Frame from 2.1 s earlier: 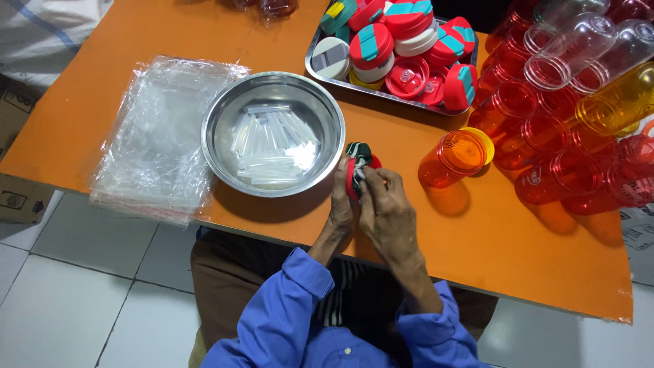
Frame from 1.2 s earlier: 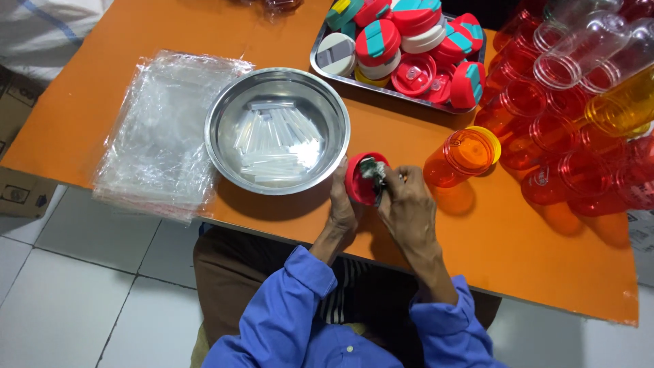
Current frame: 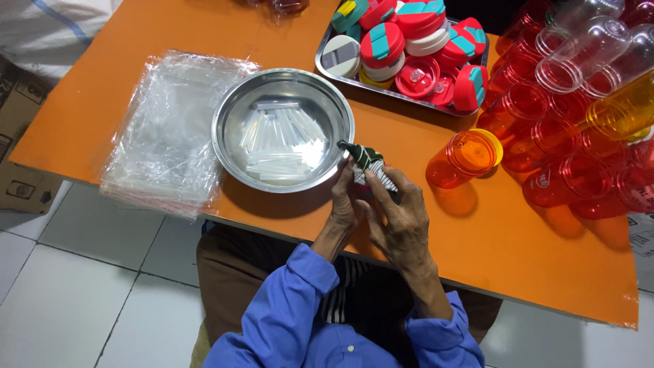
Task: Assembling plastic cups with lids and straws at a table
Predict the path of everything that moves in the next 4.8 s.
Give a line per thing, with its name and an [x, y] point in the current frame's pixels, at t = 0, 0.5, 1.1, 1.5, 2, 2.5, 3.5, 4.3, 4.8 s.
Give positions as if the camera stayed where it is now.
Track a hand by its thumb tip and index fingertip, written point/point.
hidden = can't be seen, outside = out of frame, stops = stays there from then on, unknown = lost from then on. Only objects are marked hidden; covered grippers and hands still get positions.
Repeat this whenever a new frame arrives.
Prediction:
red lid with teal latch: [368, 182] [386, 179] [394, 179] [386, 185] [380, 186] [375, 190] [376, 180] [368, 173] [376, 176]
green and white patterned cloth: [369, 167] [384, 148] [401, 143] [406, 156] [395, 165] [379, 166] [389, 155] [372, 173] [383, 143]
left hand: [353, 159]/[366, 148] [354, 156]/[381, 163] [373, 162]/[389, 161] [375, 172]/[393, 167] [360, 156]/[394, 158] [362, 173]/[385, 194] [362, 160]/[386, 157] [349, 164]/[362, 158] [355, 157]/[374, 151]
right hand: [366, 196]/[369, 173] [392, 176]/[408, 156] [394, 171]/[421, 156] [405, 169]/[416, 163] [403, 179]/[395, 165] [392, 181]/[386, 173] [403, 177]/[401, 160] [385, 193]/[381, 186] [397, 168]/[390, 159]

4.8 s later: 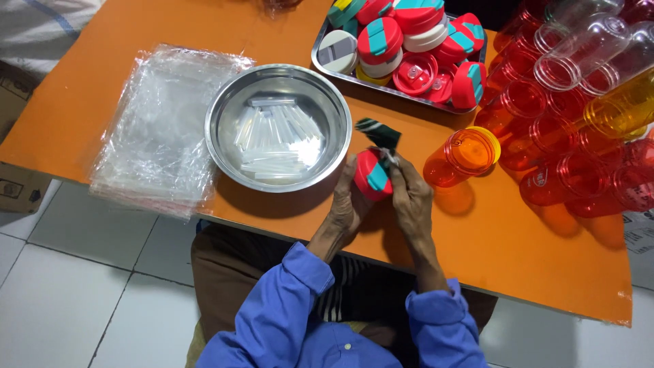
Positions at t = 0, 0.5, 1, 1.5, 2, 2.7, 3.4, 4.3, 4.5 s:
red lid with teal latch: [374, 175] [369, 165] [380, 169] [363, 180] [366, 172] [382, 180] [390, 186] [379, 188] [379, 188]
green and white patterned cloth: [381, 141] [363, 180] [357, 170] [380, 153] [375, 199] [414, 208] [499, 226] [510, 240] [510, 240]
left hand: [353, 156]/[372, 149] [350, 157]/[368, 153] [352, 161]/[369, 153] [340, 160]/[362, 159] [365, 157]/[368, 152] [401, 186]/[384, 159] [415, 210]/[388, 164] [408, 220]/[375, 163] [393, 215]/[363, 168]
right hand: [396, 167]/[388, 158] [369, 221]/[370, 184] [373, 193]/[363, 177] [395, 165]/[386, 158] [386, 216]/[387, 197] [431, 214]/[426, 201] [508, 223]/[539, 218] [436, 218]/[440, 210] [387, 194]/[388, 184]

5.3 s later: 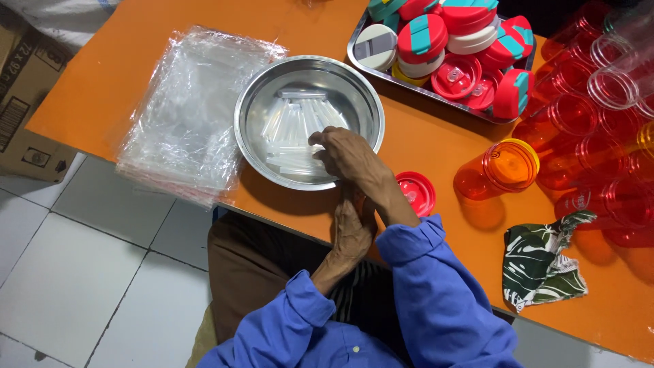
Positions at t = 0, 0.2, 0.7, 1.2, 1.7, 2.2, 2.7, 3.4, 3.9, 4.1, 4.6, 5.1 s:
clear plastic straw: hidden hidden hidden hidden [340, 139] [420, 165] [433, 185] [432, 179] stops
left hand: [367, 198]/[367, 181] [363, 196]/[365, 182] [369, 215]/[360, 206] [315, 164]/[315, 147] [342, 144]/[345, 134] [423, 167]/[425, 162] [419, 224]/[416, 176] [436, 189]/[437, 163] [433, 184]/[435, 171] [432, 183]/[433, 170] [434, 184]/[439, 175] [431, 183]/[437, 175]
right hand: [320, 154]/[314, 145] [318, 152]/[319, 150] [320, 153]/[323, 155] [322, 148]/[322, 147] [349, 146]/[343, 139] [418, 175]/[415, 171] [425, 193]/[422, 185] [425, 185]/[424, 183] stops

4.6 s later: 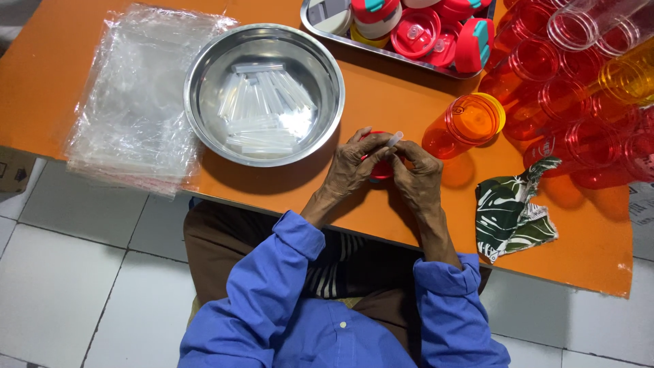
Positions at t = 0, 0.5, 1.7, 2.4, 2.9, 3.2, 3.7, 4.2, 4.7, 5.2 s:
red lid with teal latch: [379, 156] [379, 155] [379, 155] [378, 155] [375, 154] [379, 154] [383, 156] [388, 160] [384, 160] [385, 181]
green and white patterned cloth: [514, 213] [514, 213] [514, 213] [514, 213] [514, 213] [514, 213] [514, 213] [514, 208] [463, 212] [445, 182]
clear plastic straw: [392, 142] [390, 140] [390, 142] [392, 147] [389, 148] [389, 150] [390, 151] [391, 153] [396, 142] [403, 162]
left hand: [394, 146]/[398, 136] [391, 145]/[396, 137] [393, 147]/[397, 137] [371, 134]/[391, 127] [367, 150]/[376, 121] [380, 174]/[381, 123] [388, 185]/[377, 128] [397, 192]/[378, 135] [397, 184]/[373, 130] [401, 205]/[378, 152]
right hand: [388, 148]/[387, 147] [388, 151]/[387, 149] [388, 150]/[387, 148] [391, 146]/[387, 143] [403, 158]/[386, 137] [385, 154]/[379, 145] [411, 178]/[418, 160] [477, 235]/[506, 215] [464, 236]/[462, 223] [447, 207]/[466, 190]

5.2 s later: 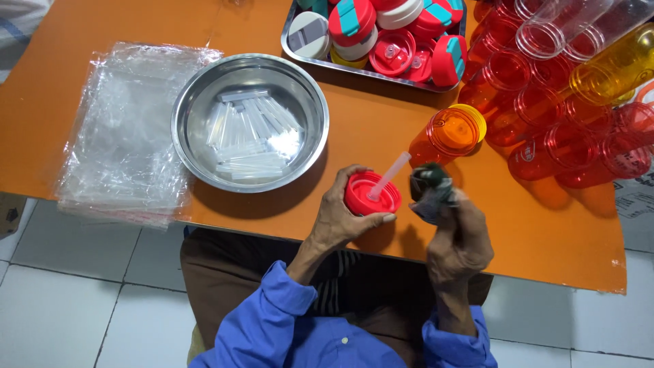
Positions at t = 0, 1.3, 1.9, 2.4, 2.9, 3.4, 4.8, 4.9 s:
red lid with teal latch: [372, 196] [368, 209] [370, 210] [368, 207] [361, 194] [357, 196] [365, 199] [366, 204]
green and white patterned cloth: [432, 192] [409, 170] [395, 189] [408, 179] [438, 174] [380, 178] [401, 186] [391, 202]
clear plastic straw: [389, 176] [380, 192] [397, 191] [396, 185] [386, 173] [392, 176] [396, 182] [396, 183]
left hand: [390, 218]/[364, 167] [368, 207]/[370, 184] [375, 214]/[373, 182] [373, 208]/[373, 179] [381, 211]/[348, 168] [385, 211]/[343, 170] [388, 220]/[359, 170] [386, 218]/[362, 172]
right hand: [436, 217]/[452, 198] [421, 189]/[404, 176] [410, 190]/[411, 174] [413, 186]/[412, 169] [444, 192]/[455, 176] [402, 199]/[390, 182] [398, 184]/[392, 175] [396, 189]/[389, 184]

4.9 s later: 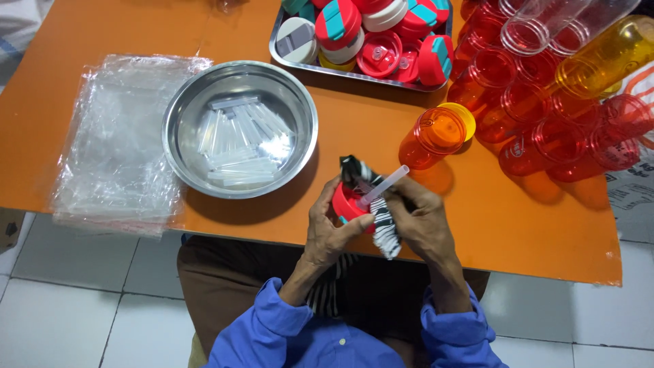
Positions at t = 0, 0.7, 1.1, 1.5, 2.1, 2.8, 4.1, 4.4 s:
red lid with teal latch: [356, 206] [362, 203] [350, 195] [349, 194] [346, 191] [341, 189] [409, 175] [436, 137]
green and white patterned cloth: [374, 204] [401, 214] [446, 207] stops
clear plastic straw: [384, 185] [386, 187] [363, 172] [361, 170] [356, 165] [346, 163] [379, 145] [396, 125]
translucent red cup: [432, 138] [432, 138] [432, 138] [432, 138] [427, 136] [391, 147] [388, 143] [388, 143]
left hand: [375, 220]/[351, 175] [356, 200]/[361, 178] [333, 189]/[346, 178] [332, 186]/[342, 176] [327, 183]/[341, 173] [320, 186]/[334, 170] [378, 171]/[412, 172] [380, 166]/[385, 155]
right hand: [384, 191]/[377, 186] [401, 215]/[392, 206] [452, 206]/[449, 193] [441, 185]/[476, 149] [406, 145]/[457, 96] [372, 164]/[422, 105] [384, 186]/[438, 145] [417, 165]/[461, 100]

